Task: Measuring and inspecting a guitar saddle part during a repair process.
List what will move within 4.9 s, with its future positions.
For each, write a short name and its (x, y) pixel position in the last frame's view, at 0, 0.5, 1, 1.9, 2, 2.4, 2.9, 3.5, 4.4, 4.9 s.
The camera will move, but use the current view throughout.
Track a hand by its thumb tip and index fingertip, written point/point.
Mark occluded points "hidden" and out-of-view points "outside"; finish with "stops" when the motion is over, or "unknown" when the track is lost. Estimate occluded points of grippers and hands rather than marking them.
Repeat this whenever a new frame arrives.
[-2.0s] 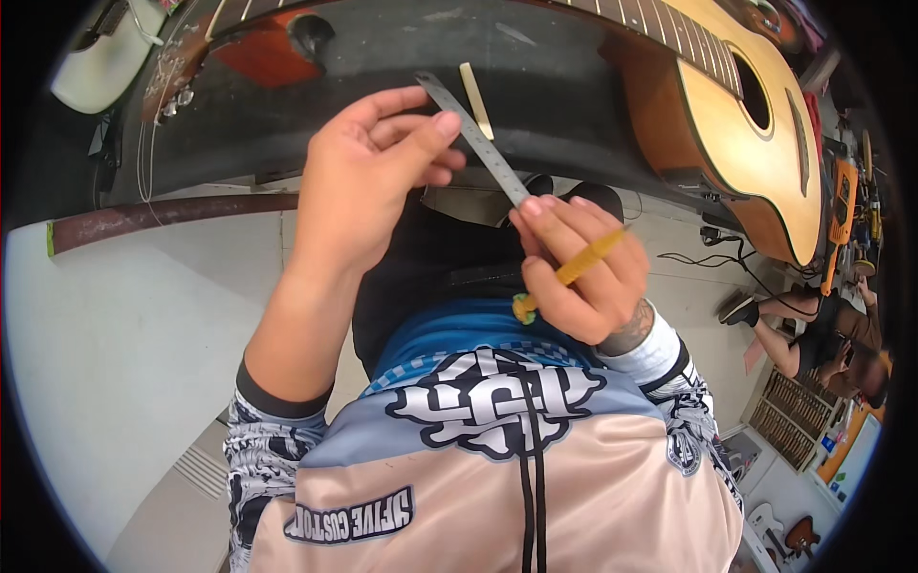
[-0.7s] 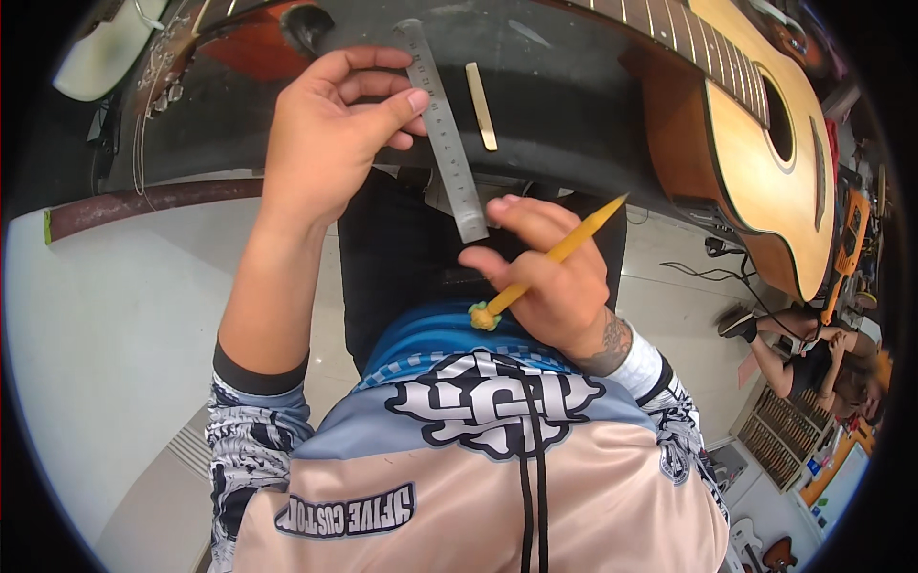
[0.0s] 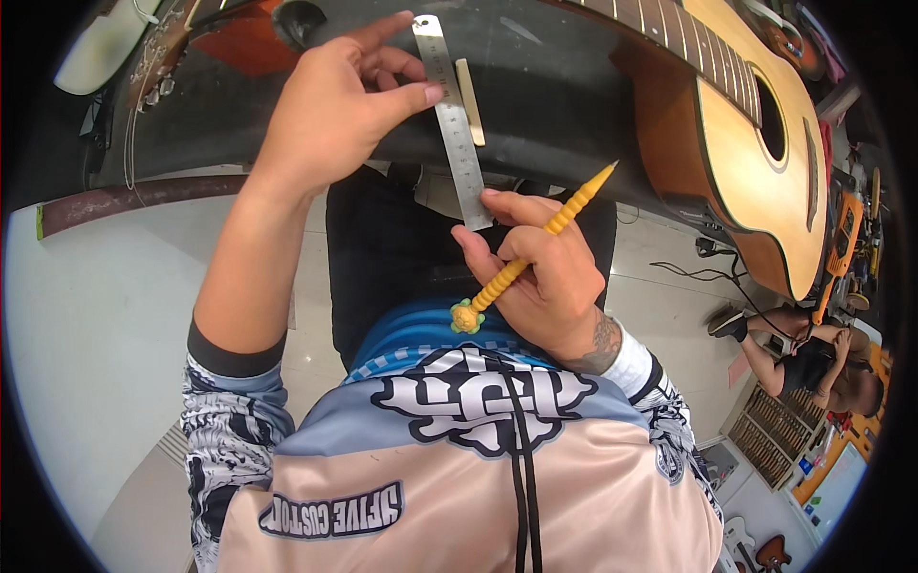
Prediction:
steel ruler: (455, 120) (465, 119) (463, 121) (463, 120) (460, 119) (464, 123) (460, 117) (445, 116) (553, 267) (498, 175)
yellow ribbed pencil with flower top: (539, 244) (544, 236) (543, 238) (562, 200) (552, 187) (545, 184) (541, 179) (539, 180) (598, 288) (556, 197)
cream guitar saddle: (470, 102) (470, 102) (470, 102) (470, 102) (470, 102) (470, 102) (470, 102) (470, 102) (440, 90) (447, 116)
left hand: (434, 93)/(409, 23) (441, 101)/(430, 26) (437, 127)/(435, 50) (455, 140)/(456, 70) (453, 140)/(457, 67) (464, 238)/(451, 69) (434, 173)/(463, 135) (427, 166)/(443, 150) (435, 98)/(426, 44) (387, 169)/(381, 100)
right hand: (462, 236)/(504, 237) (465, 232)/(510, 231) (459, 234)/(506, 233) (501, 196)/(526, 192) (506, 192)/(513, 183) (502, 190)/(511, 181) (493, 174)/(506, 171) (491, 183)/(505, 178) (557, 285)/(576, 282) (524, 203)/(526, 190)

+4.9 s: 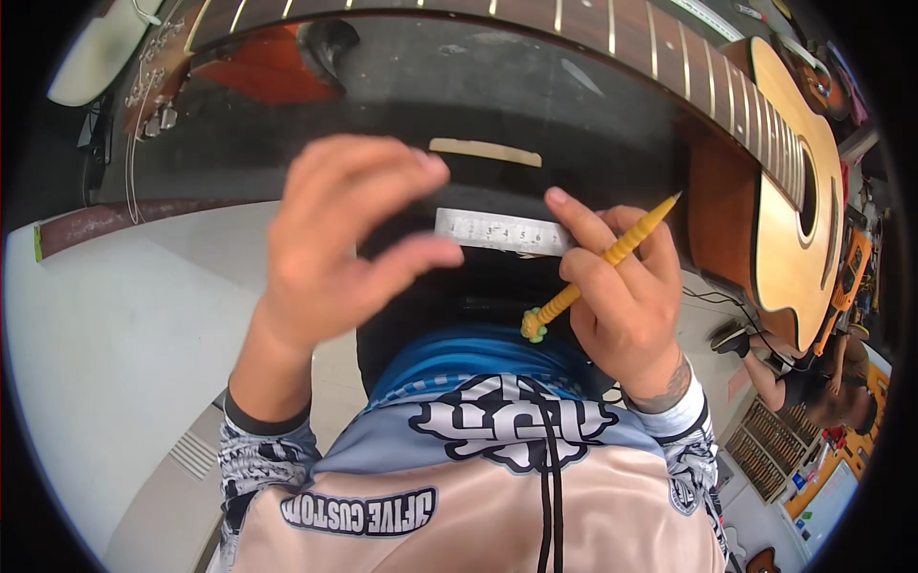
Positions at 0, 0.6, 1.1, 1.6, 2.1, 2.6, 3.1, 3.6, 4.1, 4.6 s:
steel ruler: (545, 238) (504, 184) (506, 193) (509, 184) (509, 186) (511, 184) (507, 182) stops
yellow ribbed pencil with flower top: (602, 266) (641, 228) (634, 223) (632, 226) (638, 233) (638, 229) (627, 223) (631, 224) (630, 222) (637, 237)
left hand: (431, 231)/(434, 160) (407, 198)/(422, 170) (412, 208)/(428, 191) (415, 193)/(428, 170) (417, 195)/(422, 161) (426, 184)/(418, 152) (422, 196)/(421, 165) (426, 191)/(424, 162) (426, 191)/(417, 167) (403, 185)/(404, 169)
right hand: (569, 267)/(574, 258) (570, 222)/(606, 231) (566, 215)/(607, 215) (581, 213)/(615, 215) (584, 215)/(614, 216) (577, 209)/(610, 213) (561, 210)/(597, 203) (564, 209)/(598, 204) (562, 208)/(592, 205) (567, 218)/(595, 225)

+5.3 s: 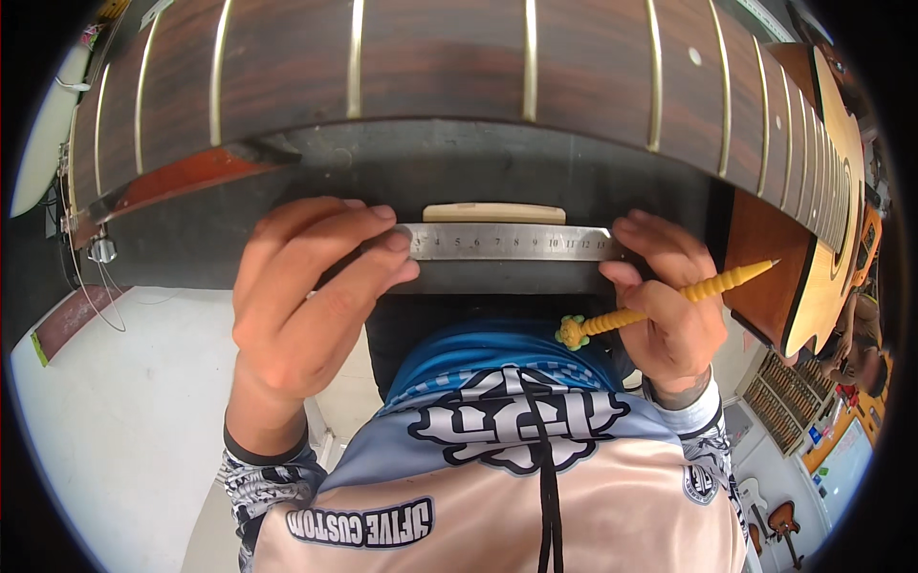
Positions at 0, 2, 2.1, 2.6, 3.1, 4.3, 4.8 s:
steel ruler: (509, 242) (509, 239) (507, 239) (508, 246) (511, 194) (525, 189) (526, 193)
yellow ribbed pencil with flower top: (674, 301) (666, 298) (666, 297) (671, 300) (676, 269) stops
left hand: (397, 261)/(392, 236) (407, 262)/(402, 234) (403, 263)/(402, 233) (402, 270)/(404, 240) (378, 210)/(383, 186) (401, 210)/(404, 195) (410, 218)/(413, 203)
right hand: (601, 267)/(635, 276) (606, 255)/(634, 267) (605, 255)/(633, 267) (599, 265)/(639, 277) (617, 223)/(651, 238) (622, 222)/(656, 235) (626, 224)/(657, 238)

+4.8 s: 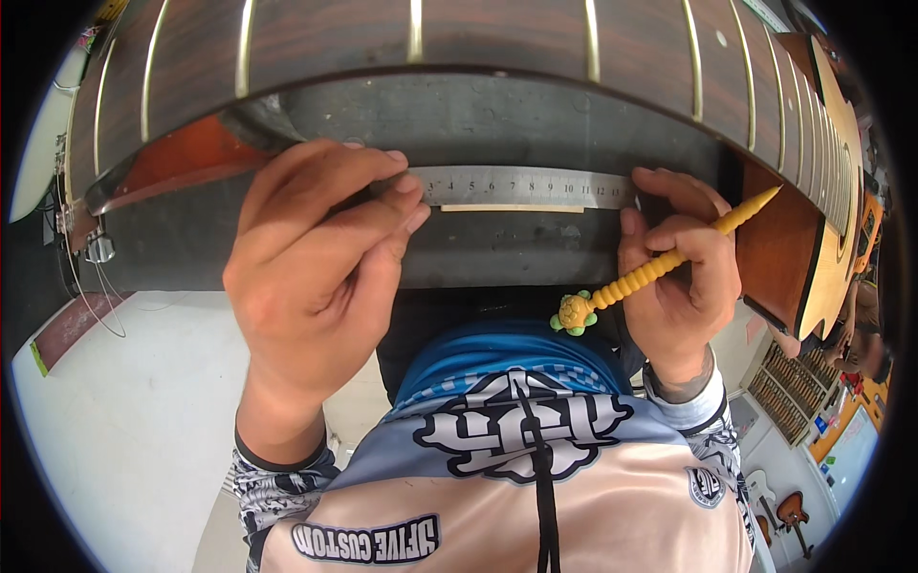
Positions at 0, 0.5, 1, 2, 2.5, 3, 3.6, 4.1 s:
yellow ribbed pencil with flower top: (674, 258) (673, 262) (667, 260) (653, 265) (658, 260) (661, 261) (663, 266) (655, 265)
left hand: (403, 215)/(405, 200) (401, 217)/(407, 199) (399, 210)/(400, 194) (399, 221)/(397, 199) (415, 207)/(428, 169) (420, 204)/(423, 164) (422, 207)/(428, 172) (395, 217)/(429, 189)

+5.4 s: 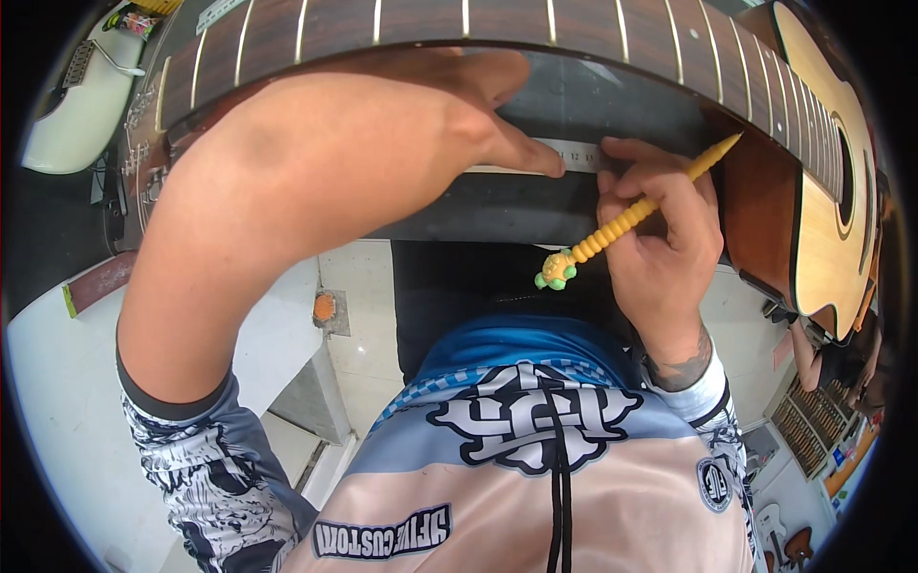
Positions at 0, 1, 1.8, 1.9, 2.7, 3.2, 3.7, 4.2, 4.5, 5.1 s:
steel ruler: (571, 155) (528, 154) (492, 173) hidden hidden hidden hidden hidden hidden hidden
yellow ribbed pencil with flower top: (645, 208) (617, 217) (633, 238) (628, 242) (625, 248) (612, 248) (623, 247) (621, 249) (614, 243) (610, 240)
left hand: (443, 130)/(536, 143) (425, 157)/(481, 137) (443, 218)/(389, 167) (435, 211)/(365, 156) (473, 223)/(408, 166) (472, 255)/(408, 190) (475, 254)/(411, 190) (453, 232)/(390, 171) (437, 213)/(368, 144) (409, 201)/(358, 146)
right hand: (616, 187)/(630, 189) (575, 190)/(590, 204) (575, 208)/(598, 220) (570, 215)/(594, 225) (579, 220)/(592, 225) (568, 216)/(582, 218) (575, 209)/(587, 216) (581, 214)/(587, 216) (557, 212)/(572, 209) (562, 209)/(569, 207)

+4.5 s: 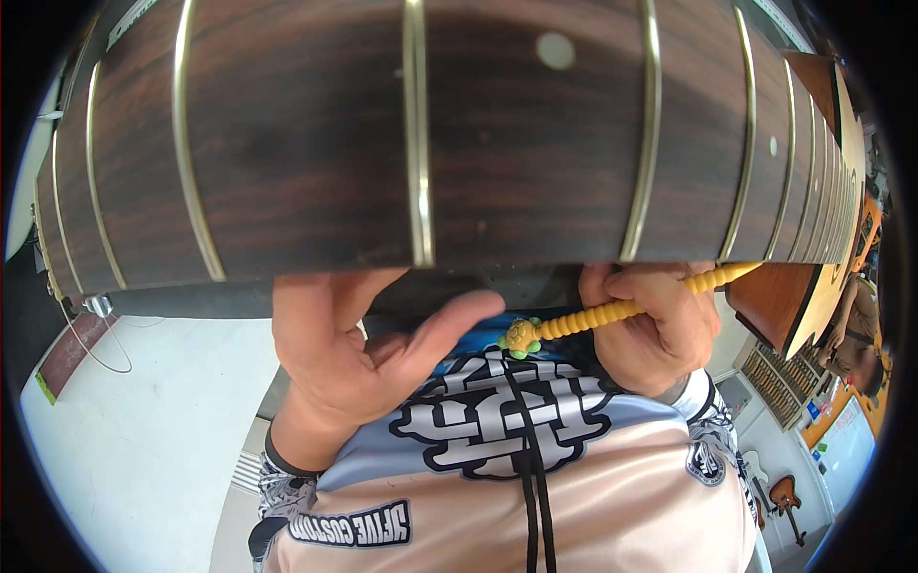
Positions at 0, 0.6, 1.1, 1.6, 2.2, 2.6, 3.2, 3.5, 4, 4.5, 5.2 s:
steel ruler: hidden hidden hidden hidden (511, 223) (517, 220) (551, 211) (559, 207) (547, 202) (543, 201) (542, 195)
yellow ribbed pencil with flower top: (644, 304) (642, 303) (642, 302) (638, 304) (634, 301) (636, 288) (623, 290) (625, 282) (628, 282) (692, 361) (652, 263)
left hand: (457, 273)/(372, 206) (422, 262)/(361, 214) (422, 261)/(278, 188) (477, 330)/(404, 202) (475, 334)/(401, 168) (415, 325)/(486, 168) (419, 231)/(485, 187) (501, 203)/(523, 191) (467, 208)/(476, 179) (499, 181)/(529, 124) (497, 155)/(592, 76)
right hand: (579, 258)/(609, 274) (586, 255)/(607, 273) (583, 247)/(613, 274) (572, 250)/(603, 272) (576, 248)/(610, 271) (587, 243)/(613, 265) (602, 257)/(618, 273) (604, 250)/(621, 264) (608, 242)/(624, 258) (663, 357)/(664, 299) (552, 253)/(558, 209)

